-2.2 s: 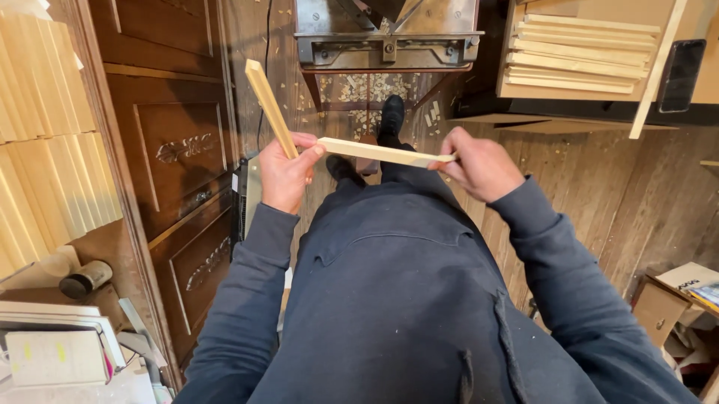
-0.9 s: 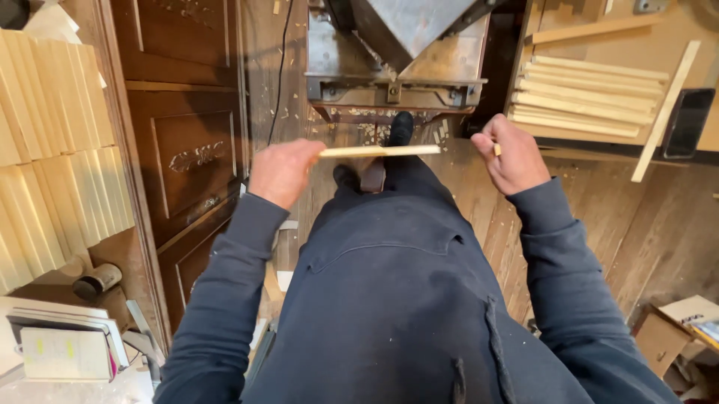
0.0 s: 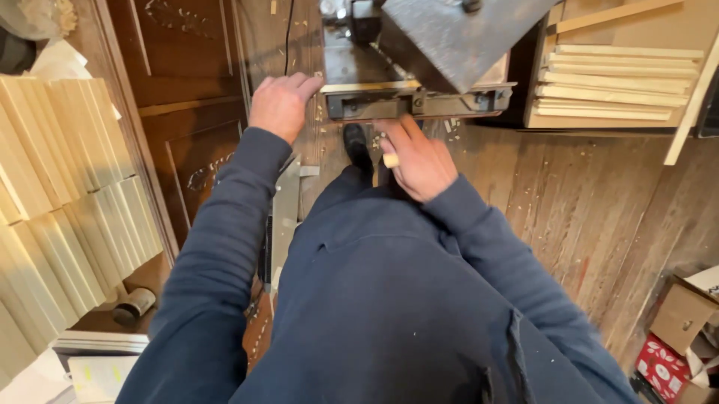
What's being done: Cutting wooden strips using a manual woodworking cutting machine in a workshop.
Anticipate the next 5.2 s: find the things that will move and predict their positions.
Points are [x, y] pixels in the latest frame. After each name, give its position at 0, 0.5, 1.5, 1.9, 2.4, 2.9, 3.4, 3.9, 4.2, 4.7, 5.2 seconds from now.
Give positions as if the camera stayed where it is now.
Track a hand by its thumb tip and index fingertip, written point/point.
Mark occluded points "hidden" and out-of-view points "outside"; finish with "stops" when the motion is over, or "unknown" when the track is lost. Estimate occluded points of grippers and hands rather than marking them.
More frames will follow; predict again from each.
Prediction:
long pale wooden strip with mitred ends: [365, 86] [331, 88] [328, 90] [329, 88] [330, 84] [321, 81] [342, 83] [361, 81] [364, 82] stops
short wooden piece: [391, 160] [360, 108] [359, 105] [359, 103] [361, 101] [348, 103] [298, 82] [369, 59] [371, 75] hidden hidden
left hand: [301, 95]/[320, 81] [272, 95]/[259, 70] [276, 96]/[268, 85] [279, 95]/[273, 88] [278, 92]/[273, 85] [335, 120]/[333, 102] [286, 92]/[282, 79] [353, 57]/[354, 56] [358, 71]/[358, 68] [359, 85]/[362, 75] [359, 85]/[362, 77]
right hand: [380, 147]/[378, 136] [369, 112]/[353, 82] [369, 110]/[355, 86] [368, 109]/[355, 85] [369, 114]/[356, 82] [366, 109]/[357, 80] [362, 107]/[364, 73] [375, 108]/[378, 86] [381, 120]/[386, 75] [382, 126]/[387, 74] [375, 129]/[385, 76]

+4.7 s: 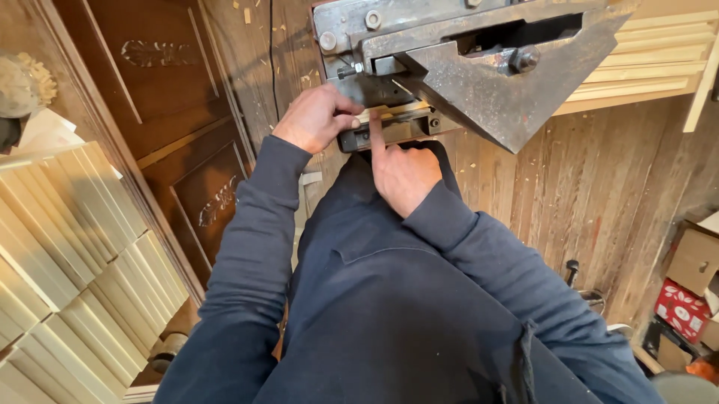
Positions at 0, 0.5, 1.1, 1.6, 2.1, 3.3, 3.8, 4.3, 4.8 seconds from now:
long pale wooden strip with mitred ends: [365, 117] [366, 118] [378, 117] [388, 115] [342, 120] [313, 114] [338, 116] [351, 121] [337, 126]
left hand: [357, 123]/[358, 110] [356, 123]/[358, 111] [365, 120]/[366, 106] [364, 121]/[363, 107] [300, 112]/[289, 89] [233, 128]/[228, 114] [333, 110]/[332, 105] [330, 125]/[327, 111] [332, 127]/[332, 114]
right hand: [385, 160]/[383, 110] [379, 166]/[381, 115] [404, 183]/[410, 150] [373, 161]/[386, 116] [364, 147]/[371, 102] [355, 140]/[361, 91] [349, 143]/[359, 94] [432, 163]/[431, 153] [500, 57]/[498, 50]

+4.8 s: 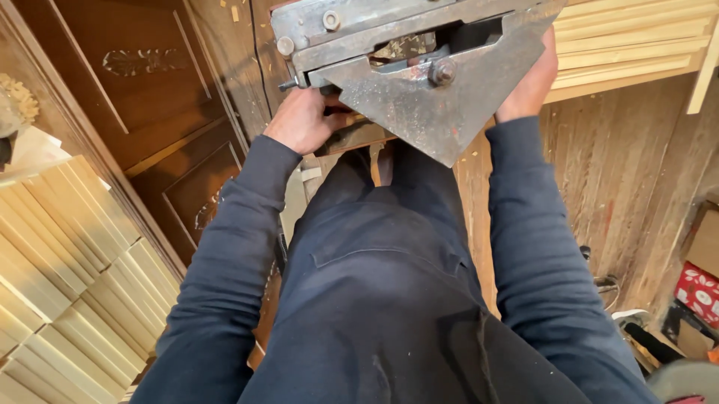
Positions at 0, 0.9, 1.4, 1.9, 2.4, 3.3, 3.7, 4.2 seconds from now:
long pale wooden strip with mitred ends: [353, 118] hidden hidden [366, 113] [366, 110] hidden hidden hidden
triangular metal cutter head: [444, 105] [448, 113] [442, 96] [438, 80] [436, 72] [435, 83] [439, 96] [454, 103]
right hand: [520, 33]/[517, 25] [518, 31]/[522, 36] [517, 23]/[524, 42] [522, 35]/[523, 31] [523, 32]/[522, 29] [513, 52]/[525, 31] [538, 41]/[526, 55] [528, 47]/[518, 51]

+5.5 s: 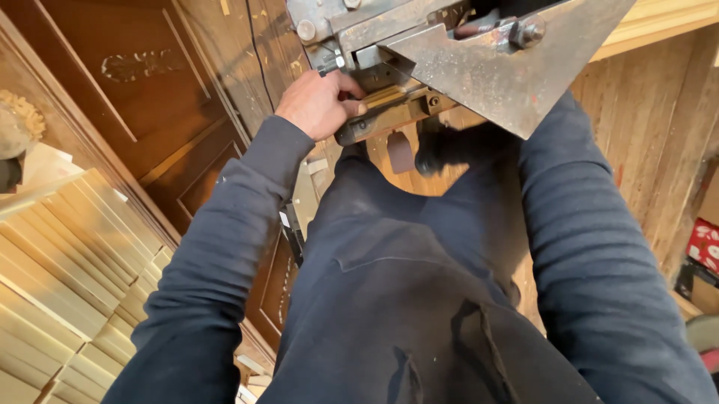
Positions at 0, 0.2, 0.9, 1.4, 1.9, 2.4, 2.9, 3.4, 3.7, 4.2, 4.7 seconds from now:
long pale wooden strip with mitred ends: [384, 101] [383, 96] [382, 101] [386, 100] [387, 98] [387, 96] [389, 93] [388, 90] [392, 89] [386, 92] hidden
left hand: [361, 105]/[356, 93] [362, 104]/[356, 94] [360, 110]/[357, 98] [366, 108]/[360, 96] [366, 107]/[362, 96] [366, 104]/[365, 92] [367, 101]/[365, 89] [365, 98]/[365, 86] [371, 98]/[370, 83] stops
right hand: outside/[547, 3] [544, 2]/[536, 0] [405, 128]/[424, 100] [393, 117]/[404, 85] [412, 135]/[423, 108] [454, 124]/[454, 113] [432, 145]/[433, 123] [425, 148]/[427, 127] [423, 151]/[423, 133] [469, 109]/[471, 84] [468, 96]/[462, 58]

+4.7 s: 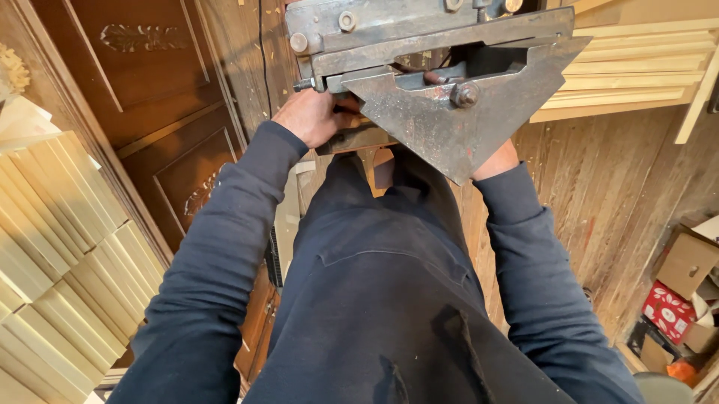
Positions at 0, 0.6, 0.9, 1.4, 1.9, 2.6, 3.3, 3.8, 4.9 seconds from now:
long pale wooden strip with mitred ends: hidden hidden hidden hidden hidden hidden hidden [360, 119] [321, 97]
left hand: [353, 121]/[355, 109] [353, 121]/[354, 109] [354, 121]/[356, 106] [353, 119]/[353, 105] [351, 120]/[348, 105] [347, 121]/[347, 102] [346, 118]/[348, 103] [346, 124]/[345, 110] [378, 71]/[378, 65]
right hand: [441, 134]/[438, 100] [422, 130]/[420, 87] [417, 132]/[417, 90] [416, 133]/[419, 93] [422, 148]/[426, 108] [390, 141]/[391, 117] [420, 124]/[417, 98] [411, 188]/[415, 171] [405, 182]/[408, 169]

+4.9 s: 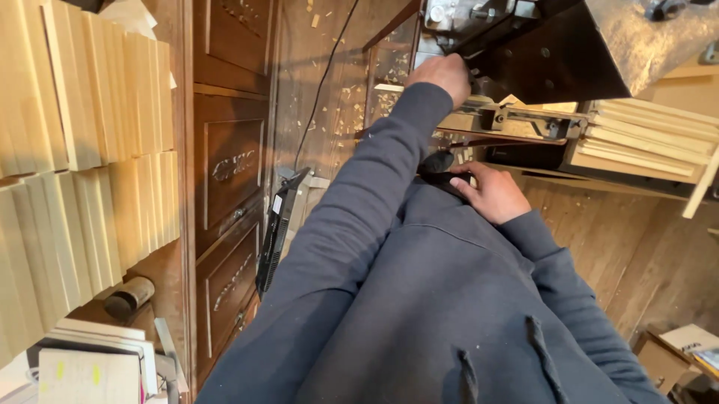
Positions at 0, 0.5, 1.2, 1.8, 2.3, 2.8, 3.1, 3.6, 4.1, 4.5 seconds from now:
long pale wooden strip with mitred ends: [393, 89] [463, 110] [454, 127] hidden hidden [453, 128] stops
triangular metal cutter head: [618, 43] [618, 43] [618, 43] [661, 95] [705, 59] outside outside outside outside outside
left hand: [456, 77]/[454, 75] [443, 104]/[448, 97] [438, 124]/[441, 117] [436, 127]/[437, 110] [443, 123]/[444, 117] stops
right hand: [455, 183]/[457, 174] [568, 126]/[576, 102] [588, 116]/[595, 109] [578, 144]/[588, 145] [590, 123]/[602, 131] [620, 119]/[608, 125] [618, 121]/[608, 125] [603, 124]/[612, 117] [608, 117]/[612, 111] [609, 118]/[611, 113]

